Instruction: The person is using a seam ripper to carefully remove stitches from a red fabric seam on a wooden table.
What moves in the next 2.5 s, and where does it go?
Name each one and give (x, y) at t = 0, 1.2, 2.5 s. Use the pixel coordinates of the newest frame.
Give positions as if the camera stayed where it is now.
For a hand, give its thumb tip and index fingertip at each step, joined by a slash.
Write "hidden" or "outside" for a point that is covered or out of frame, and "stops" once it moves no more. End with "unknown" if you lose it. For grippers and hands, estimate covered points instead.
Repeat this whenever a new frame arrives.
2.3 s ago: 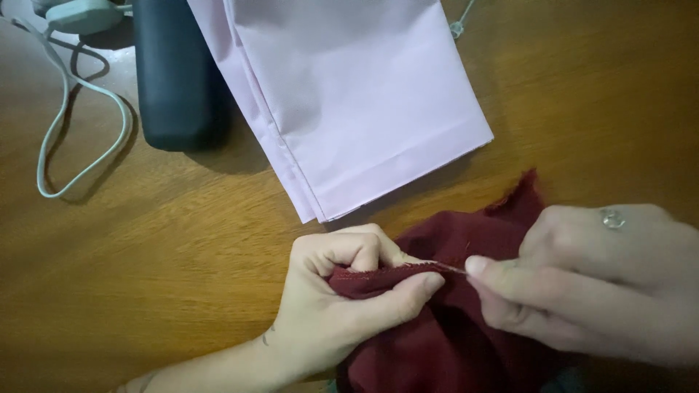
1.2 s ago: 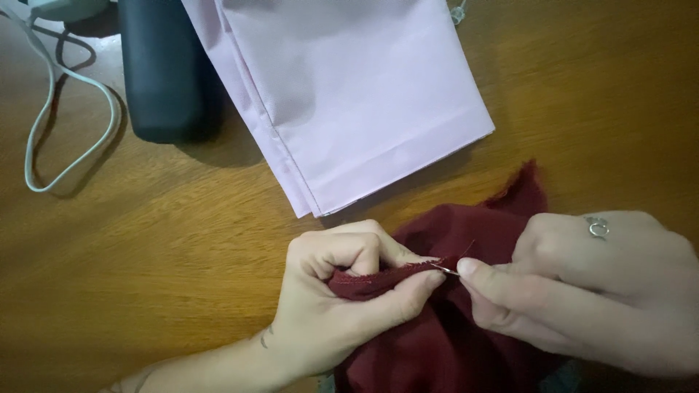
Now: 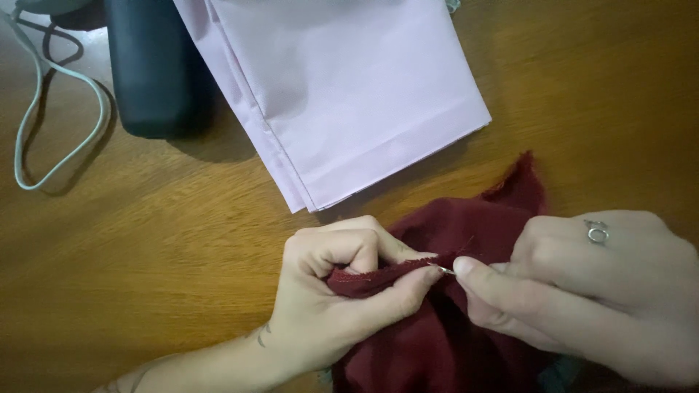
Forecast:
seam ripper: (449, 272) (441, 258) (468, 242)
right hand: (496, 305)/(473, 311) (498, 296)/(443, 279) (484, 295)/(469, 280)

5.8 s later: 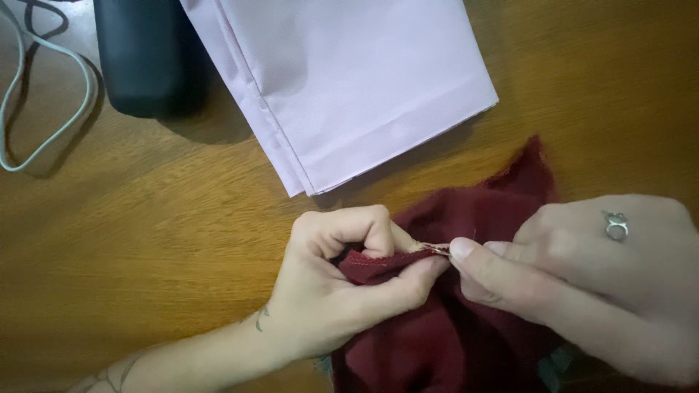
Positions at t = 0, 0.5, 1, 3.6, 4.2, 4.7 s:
dark red fabric: (446, 295) (450, 296) (464, 309) (444, 299) stops
left hand: (444, 268)/(362, 281) (444, 270)/(367, 284) (457, 293)/(371, 307) (439, 275)/(368, 291) stops

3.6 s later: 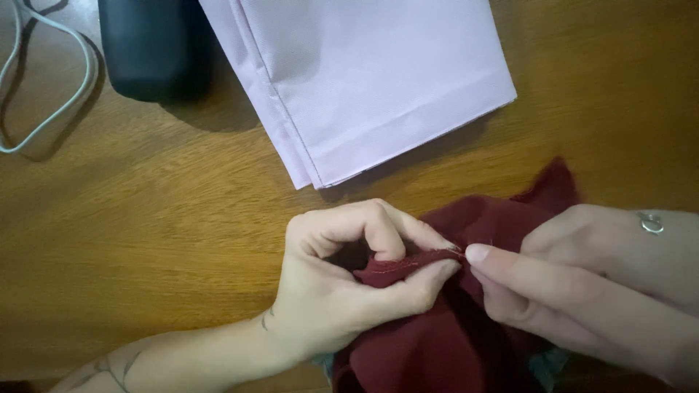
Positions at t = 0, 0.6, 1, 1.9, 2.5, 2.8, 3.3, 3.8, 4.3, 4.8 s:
dark red fabric: (457, 299) (456, 299) (456, 300) (454, 299) (455, 299) (454, 301) (457, 303) (464, 317) (454, 309) (457, 313)
seam ripper: (462, 253) (462, 254) (461, 254) (454, 249) (459, 242) (474, 238) (488, 236) (494, 237) (525, 242) (540, 243)
left hand: (452, 274)/(378, 288) (451, 273)/(377, 285) (451, 271)/(381, 286) (449, 266)/(381, 285) (453, 270)/(392, 282) (456, 273)/(389, 286) (462, 278)/(451, 247) (471, 297)/(468, 268) (451, 271)/(451, 245) (459, 282)/(457, 254)
right hand: (485, 271)/(554, 319) (503, 282)/(496, 298) (505, 283)/(456, 244) (660, 270)/(638, 257) (598, 285)/(579, 280) (637, 276)/(619, 276) (623, 272)/(616, 278) outside/(590, 213) (496, 276)/(475, 222) (486, 276)/(461, 231)

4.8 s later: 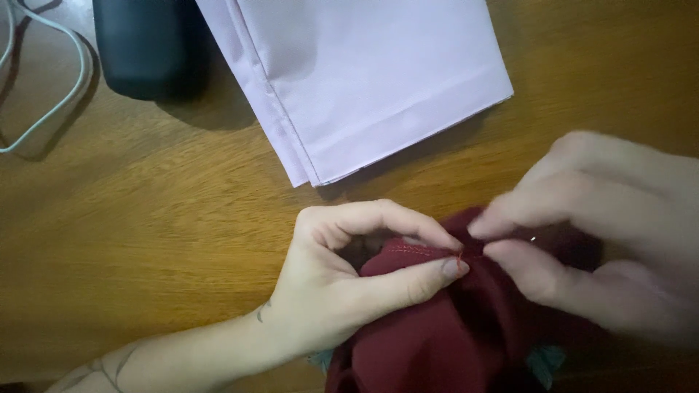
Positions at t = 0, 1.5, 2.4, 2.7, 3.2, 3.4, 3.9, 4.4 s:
dark red fabric: (452, 308) (461, 317) (466, 320) (472, 328) (491, 325) (495, 325) (445, 287) (448, 216)
seam ripper: (535, 237) hidden hidden hidden hidden hidden (586, 163) hidden
left hand: (454, 276)/(453, 249) (464, 278)/(462, 259) (454, 279)/(439, 255) (455, 286)/(443, 260) (461, 322)/(454, 308) (459, 322)/(457, 304) (387, 188)/(383, 182) (307, 140)/(310, 131)
right hand: (481, 271)/(457, 226) (535, 111)/(549, 98) (541, 132)/(512, 83) (487, 274)/(509, 284) (546, 294)/(605, 317) (571, 305)/(616, 314) (495, 244)/(490, 196) (578, 55)/(581, 39)

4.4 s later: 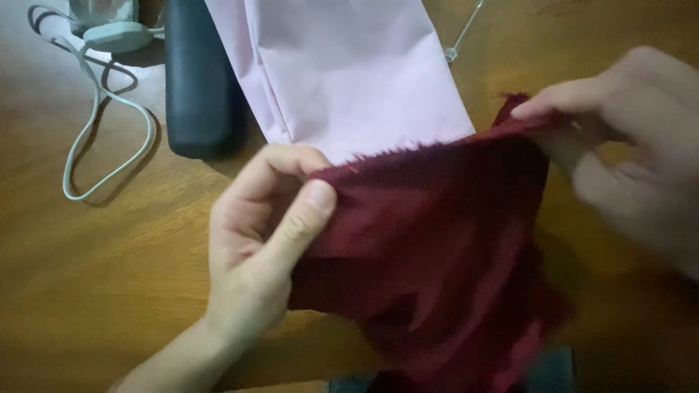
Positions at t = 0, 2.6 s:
dark red fabric: (431, 246) (449, 278)
left hand: (324, 190)/(325, 183) (432, 272)/(441, 252)
right hand: (524, 123)/(523, 113) (484, 255)/(471, 224)

